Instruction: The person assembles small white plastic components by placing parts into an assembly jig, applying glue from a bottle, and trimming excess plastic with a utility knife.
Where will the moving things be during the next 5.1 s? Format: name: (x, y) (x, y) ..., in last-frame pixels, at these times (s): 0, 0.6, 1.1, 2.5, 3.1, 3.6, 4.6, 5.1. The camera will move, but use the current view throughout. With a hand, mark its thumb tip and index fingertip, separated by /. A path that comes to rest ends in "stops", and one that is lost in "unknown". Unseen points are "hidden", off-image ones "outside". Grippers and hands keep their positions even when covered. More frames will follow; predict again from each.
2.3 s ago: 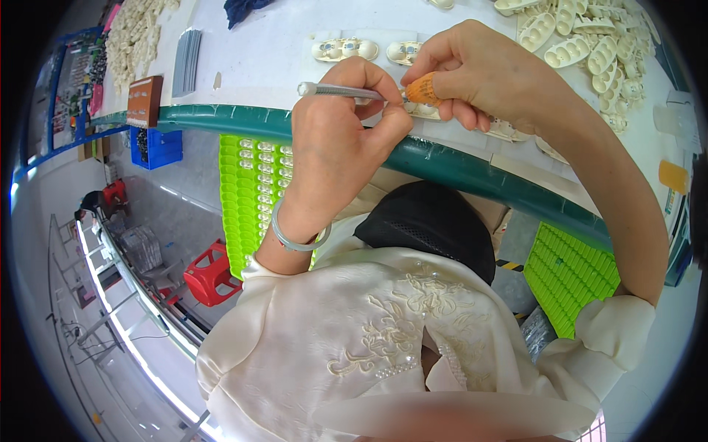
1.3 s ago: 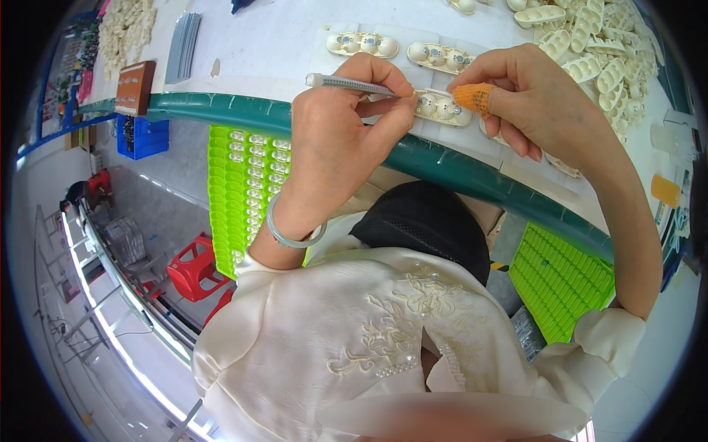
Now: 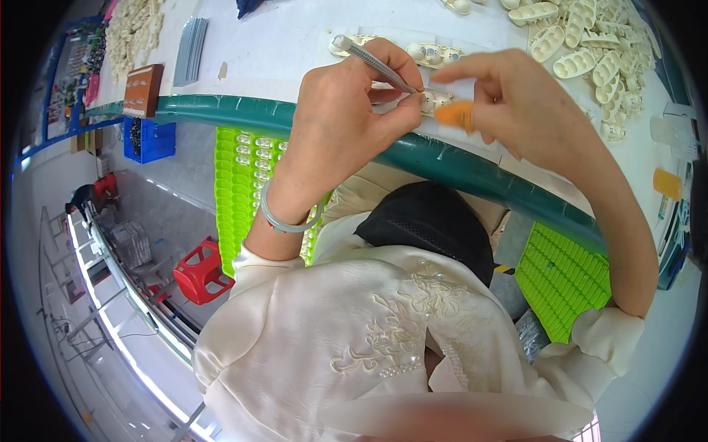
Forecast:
silver rod of stacked magnets: (374, 63) (375, 82) (382, 146) (401, 63) (411, 75) (412, 72) (408, 60) (293, 52)
left hand: (411, 98)/(407, 87) (415, 100)/(408, 89) (428, 133)/(422, 125) (432, 103)/(428, 92) (433, 103)/(431, 93) (429, 105)/(431, 94) (431, 104)/(434, 92) (343, 65)/(336, 36)
right hand: (457, 112)/(456, 96) (435, 89)/(442, 100) (432, 85)/(441, 97) (597, 82)/(547, 78) (617, 102)/(595, 117) (620, 99)/(606, 106) (461, 99)/(465, 97) (448, 96)/(467, 96)

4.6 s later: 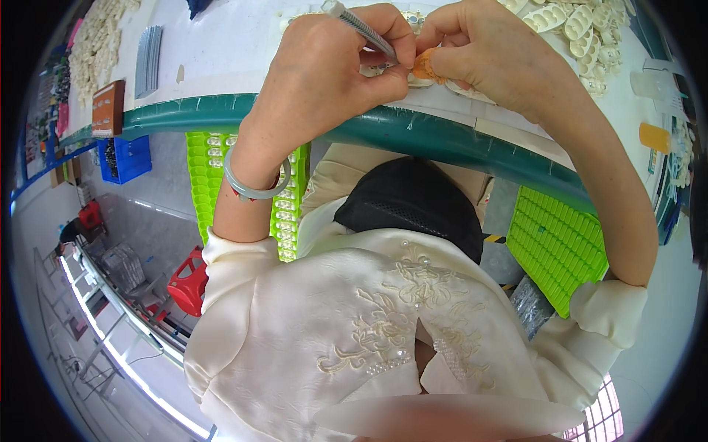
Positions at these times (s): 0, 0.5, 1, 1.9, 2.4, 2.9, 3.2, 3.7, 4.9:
silver rod of stacked magnets: (363, 31) (240, 41) (263, 52) (271, 32) (270, 45) (268, 46) (270, 48) (223, 58) (195, 62)
left hand: (394, 73)/(395, 60) (293, 45)/(285, 18) (310, 64)/(301, 50) (315, 60)/(304, 45) (314, 69)/(305, 62) (313, 69)/(307, 58) (312, 71)/(306, 63) (272, 58)/(264, 41) (250, 52)/(242, 50)
right hand: (425, 63)/(429, 62) (409, 61)/(431, 60) (428, 65)/(435, 59) (423, 68)/(439, 64) (434, 62)/(435, 56) (341, 62)/(337, 60) (338, 55)/(347, 59) (333, 51)/(346, 57) (312, 55)/(322, 64)

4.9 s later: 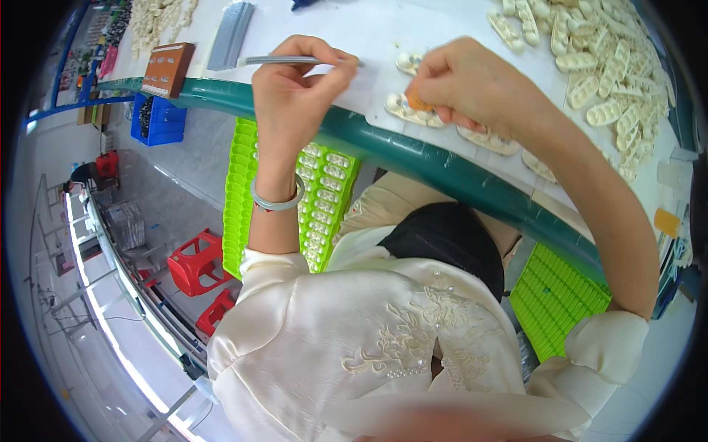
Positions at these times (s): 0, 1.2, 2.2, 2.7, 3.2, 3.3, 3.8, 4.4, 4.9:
silver rod of stacked magnets: (303, 60) (343, 18) stops
left hand: (360, 72)/(352, 66) (394, 126)/(395, 109) (391, 106)/(386, 98) (575, 229)/(597, 225) (574, 224)/(593, 215) (574, 224)/(592, 214) (574, 222)/(581, 214) (598, 251)/(591, 253) (558, 300)/(580, 289)
right hand: (419, 97)/(423, 107) (415, 98)/(417, 106) (640, 203)/(629, 204) (644, 225)/(628, 192) (645, 271)/(619, 203) (642, 274)/(619, 204) (641, 211)/(635, 184) (649, 272)/(650, 259) (648, 231)/(669, 249)

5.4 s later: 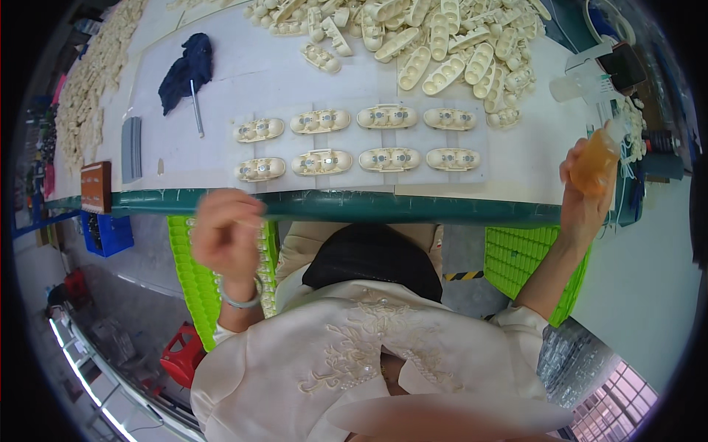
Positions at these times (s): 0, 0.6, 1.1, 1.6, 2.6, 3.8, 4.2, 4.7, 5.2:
amber glue bottle: (597, 161) (500, 87) (301, 123) (310, 120) (323, 124) (351, 177) (354, 181) (377, 183) (384, 194)
left hand: (261, 216)/(251, 209) (204, 169)/(154, 169) (203, 168)/(182, 161) (203, 169)/(189, 162) (204, 169)/(192, 163) (202, 171)/(192, 164) (202, 170)/(193, 164) (198, 170)/(191, 164) (194, 170)/(189, 167)
right hand: (598, 163)/(595, 133) (544, 89)/(498, 58) (285, 133)/(295, 91) (292, 126)/(311, 87) (305, 125)/(320, 92) (327, 199)/(349, 149) (328, 206)/(361, 152) (345, 212)/(395, 153) (354, 220)/(392, 171)

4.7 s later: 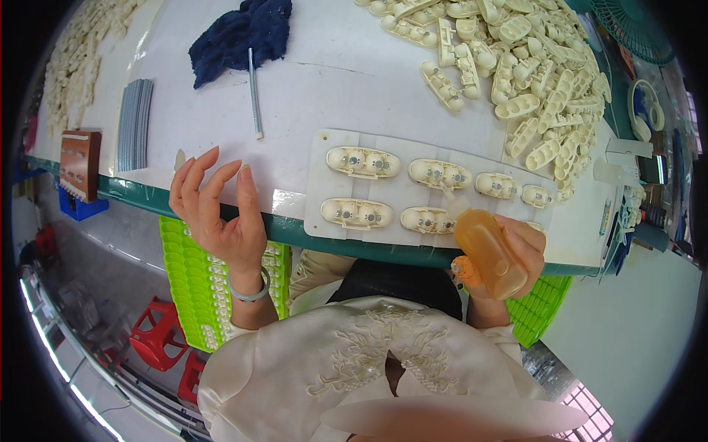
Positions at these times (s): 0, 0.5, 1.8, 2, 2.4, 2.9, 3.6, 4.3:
amber glue bottle: (488, 252) (488, 261) (495, 255) (498, 259) (516, 259) (520, 252) (537, 251) (530, 265)
right hand: (447, 270)/(509, 229) (444, 273)/(505, 246) (453, 264)/(512, 240) (454, 262)/(512, 243) (481, 262)/(532, 244) (489, 254)/(534, 235) (521, 253)/(547, 231) (494, 276)/(541, 250)

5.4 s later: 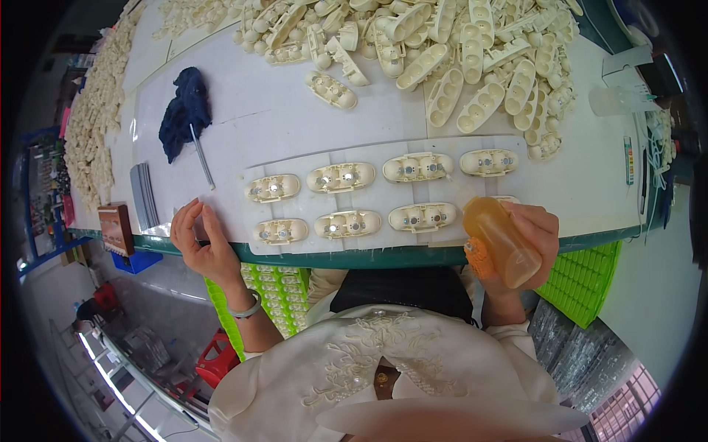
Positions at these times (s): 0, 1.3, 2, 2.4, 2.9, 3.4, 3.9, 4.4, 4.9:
amber glue bottle: (500, 240) (527, 239) (554, 236) (559, 238) (346, 303) (337, 283) (347, 286) (375, 289) (378, 290)
right hand: (463, 246)/(518, 216) (492, 241)/(543, 219) (531, 226)/(565, 213) (543, 231)/(571, 217) (347, 315)/(350, 300) (347, 279)/(332, 277) (357, 280)/(343, 276) (378, 288)/(377, 279) (375, 291)/(377, 279)

